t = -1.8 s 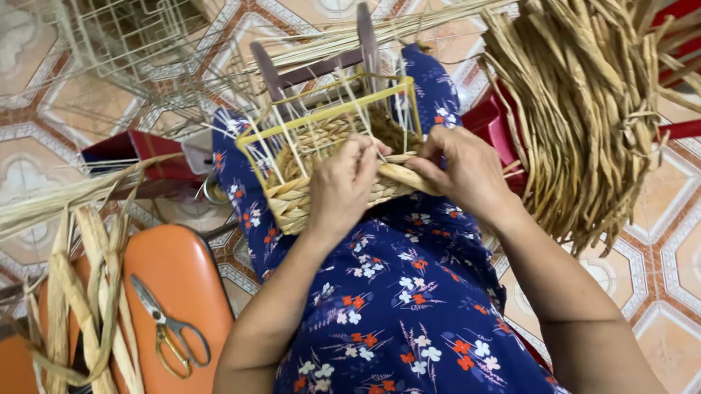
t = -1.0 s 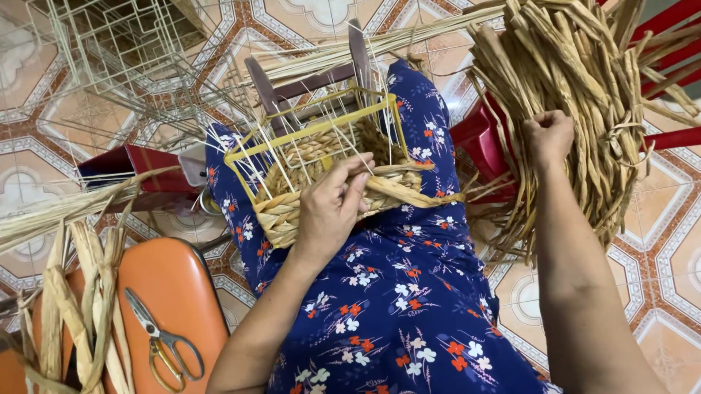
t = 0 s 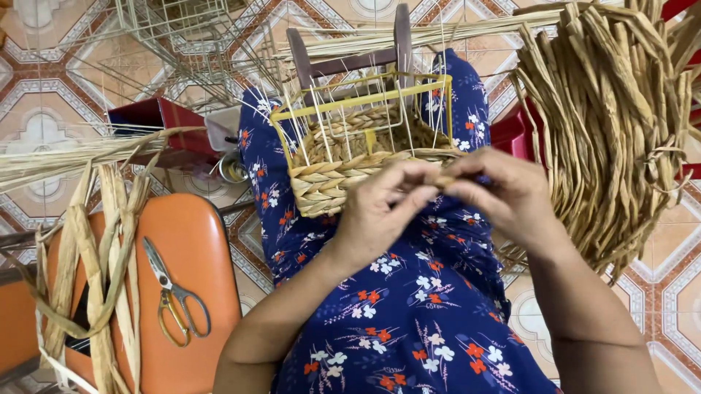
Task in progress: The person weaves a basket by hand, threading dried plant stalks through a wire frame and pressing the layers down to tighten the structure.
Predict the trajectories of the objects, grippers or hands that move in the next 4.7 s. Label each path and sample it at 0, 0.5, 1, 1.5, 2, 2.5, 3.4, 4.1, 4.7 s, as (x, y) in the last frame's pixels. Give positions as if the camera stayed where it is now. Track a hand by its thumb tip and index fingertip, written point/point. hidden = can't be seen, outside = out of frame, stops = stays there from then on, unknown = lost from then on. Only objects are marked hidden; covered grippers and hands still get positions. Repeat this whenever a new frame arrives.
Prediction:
long dried plant stalk: (444, 178) (438, 158) (420, 158) (450, 161) (481, 134) (495, 133) (456, 150) (483, 134) (444, 71)
short dried plant stalk: (452, 185) (451, 187) (442, 181) (434, 176) (448, 189) (463, 201) (450, 182) (456, 199) (461, 211)
left hand: (432, 192)/(436, 173) (417, 163)/(414, 158) (413, 169)/(409, 165) (417, 146)/(424, 142) (418, 157)/(421, 150) (430, 147)/(428, 149) (426, 157)/(432, 115) (453, 165)/(438, 165) (444, 147)/(431, 153)
right hand: (449, 190)/(450, 175) (446, 159)/(451, 147) (416, 166)/(430, 154) (458, 197)/(462, 190) (451, 152)/(449, 129) (500, 146)/(465, 137) (440, 199)/(460, 156) (491, 148)/(489, 127) (464, 180)/(461, 176)

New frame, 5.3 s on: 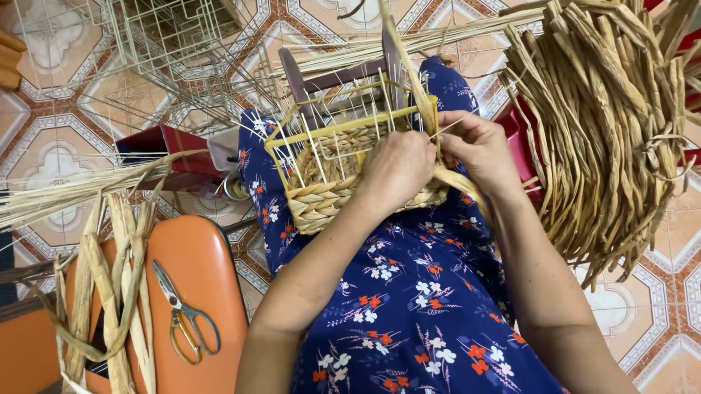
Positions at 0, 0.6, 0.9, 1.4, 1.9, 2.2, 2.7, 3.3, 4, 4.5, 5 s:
long dried plant stalk: (411, 71) (414, 99) (387, 100) (420, 113) (484, 125) (507, 140) (565, 172) (350, 238) (314, 210) (285, 172) (282, 173)
short dried plant stalk: (462, 185) (455, 175) (456, 181) (455, 176) (456, 174) (457, 176) (465, 188) (460, 195) (448, 138) (429, 127) (425, 113)
left hand: (433, 145)/(424, 157) (407, 145)/(418, 133) (381, 142)/(387, 125) (396, 154)/(405, 142) (398, 158)/(407, 147) (431, 157)/(440, 141) (446, 152)/(447, 148) (436, 163)/(438, 146) (433, 151)/(441, 144) (416, 127)/(415, 117) (412, 129)/(403, 123)
right hand: (440, 137)/(435, 122) (456, 118)/(451, 127) (438, 128)/(431, 120) (458, 127)/(455, 130) (535, 96)/(523, 104) (564, 107)/(554, 106) outside/(698, 156) (456, 177)/(459, 173) (440, 133)/(439, 121) (442, 146)/(448, 103) (433, 156)/(434, 126)

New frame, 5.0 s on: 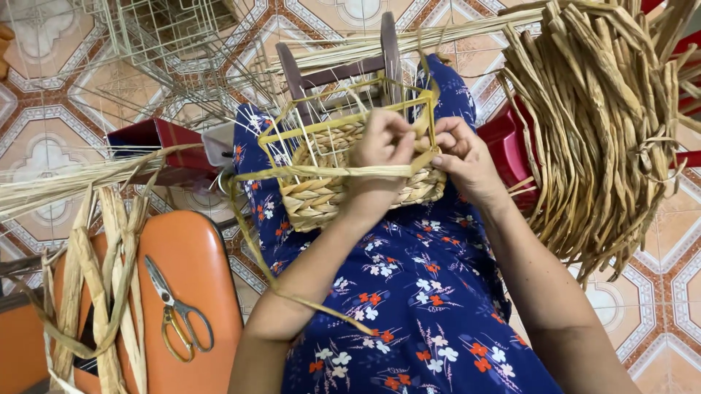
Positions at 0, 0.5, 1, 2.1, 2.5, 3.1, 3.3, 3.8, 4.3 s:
long dried plant stalk: (279, 172) (288, 186) (298, 232) (319, 122) (378, 160) (372, 170) (350, 180) (295, 206) (370, 173)
short dried plant stalk: (425, 115) (414, 131) (308, 234) (360, 271) (360, 271) (393, 162) (331, 140) (419, 141) (242, 157)
left hand: (412, 131)/(402, 125) (411, 168)/(419, 161) (272, 265)/(284, 285) (370, 148)/(392, 111) (373, 172)/(358, 159) (366, 175)/(370, 172) (326, 128)/(369, 141) (417, 150)/(410, 139) (398, 179)/(355, 109)
right hand: (432, 158)/(433, 129) (440, 158)/(444, 125) (434, 157)/(424, 138) (421, 133)/(415, 127) (419, 143)/(424, 133) (421, 148)/(419, 130) (409, 149)/(410, 137) (428, 143)/(428, 133) (400, 144)/(400, 138)

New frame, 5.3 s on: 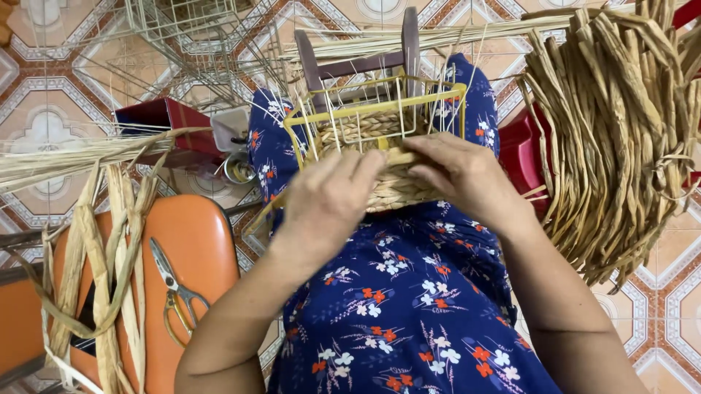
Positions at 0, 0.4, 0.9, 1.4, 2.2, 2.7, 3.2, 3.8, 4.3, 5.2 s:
long dried plant stalk: (328, 130) (303, 114) (321, 149) (304, 176) (367, 160) (379, 188) (365, 220) (361, 225) (365, 232) (365, 232)
short dried plant stalk: (394, 159) (283, 185) (301, 215) (299, 177) (297, 114) (326, 161) (325, 165) (454, 129) (425, 158) (413, 145)
left hand: (370, 167)/(374, 156) (400, 145)/(392, 130) (427, 179)/(418, 166) (385, 192)/(380, 150) (371, 173)/(360, 161) (373, 161)/(372, 154) (373, 158)/(372, 165) (372, 155)/(367, 159) (357, 179)/(350, 181) (361, 163)/(346, 182)
right hand: (417, 157)/(414, 138) (416, 148)/(416, 135) (421, 149)/(415, 141) (414, 141)/(416, 135) (398, 147)/(401, 134) (405, 171)/(392, 147) (389, 156)/(388, 130) (419, 142)/(417, 135) (422, 152)/(419, 144) (412, 146)/(416, 143)

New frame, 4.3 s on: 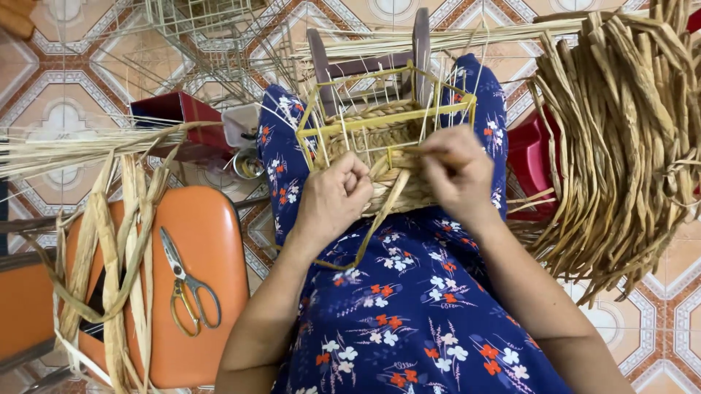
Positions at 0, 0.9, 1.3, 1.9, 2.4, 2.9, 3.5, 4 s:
short dried plant stalk: (438, 156) (426, 144) (409, 155) (399, 157) (401, 156) (407, 156) (402, 162) (418, 155)
left hand: (368, 177)/(361, 179) (372, 161)/(357, 179) (367, 170)/(357, 174) (359, 169)/(360, 168) (352, 167)/(354, 165) (354, 171)/(352, 171) (340, 172)/(342, 171) (356, 190)/(349, 174)
right hand: (434, 152)/(432, 144) (424, 146)/(428, 143) (420, 152)/(428, 146) (410, 158)/(414, 150) (402, 165)/(402, 150) (414, 159)/(418, 149) (407, 172)/(405, 158) (437, 146)/(434, 140)

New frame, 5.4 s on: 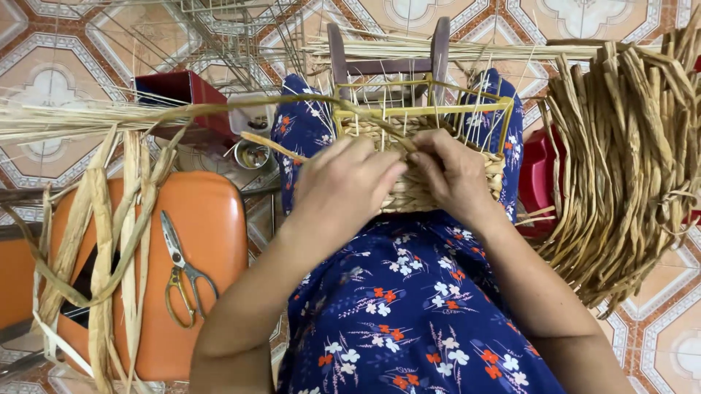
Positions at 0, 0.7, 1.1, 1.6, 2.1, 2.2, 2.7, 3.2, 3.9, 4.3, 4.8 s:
long dried plant stalk: (257, 101) (357, 160) (344, 162) (344, 162) (344, 162) (344, 162) (344, 162) (344, 162) hidden hidden hidden
wide dried plant stalk: hidden hidden hidden (591, 157) (627, 143) (665, 140) (439, 188) (41, 243) (265, 206) (267, 200) (262, 205)
left hand: (398, 164)/(388, 161) (368, 172)/(342, 155) (306, 174)/(305, 165) (244, 174)/(243, 166) (246, 173)/(245, 163) (246, 171)/(244, 159) (369, 172)/(374, 117) (28, 181)/(71, 188) (396, 156)/(395, 146) (405, 166)/(398, 152) (398, 192)/(388, 143)
right hand: (413, 155)/(416, 144) (406, 159)/(404, 148) (474, 138)/(474, 127) (583, 174)/(591, 171) (649, 172)/(644, 168) (683, 168)/(678, 165) (501, 216)/(486, 214) (477, 174)/(465, 167) (428, 157)/(434, 154) (421, 187)/(423, 180) (410, 136)/(420, 130)

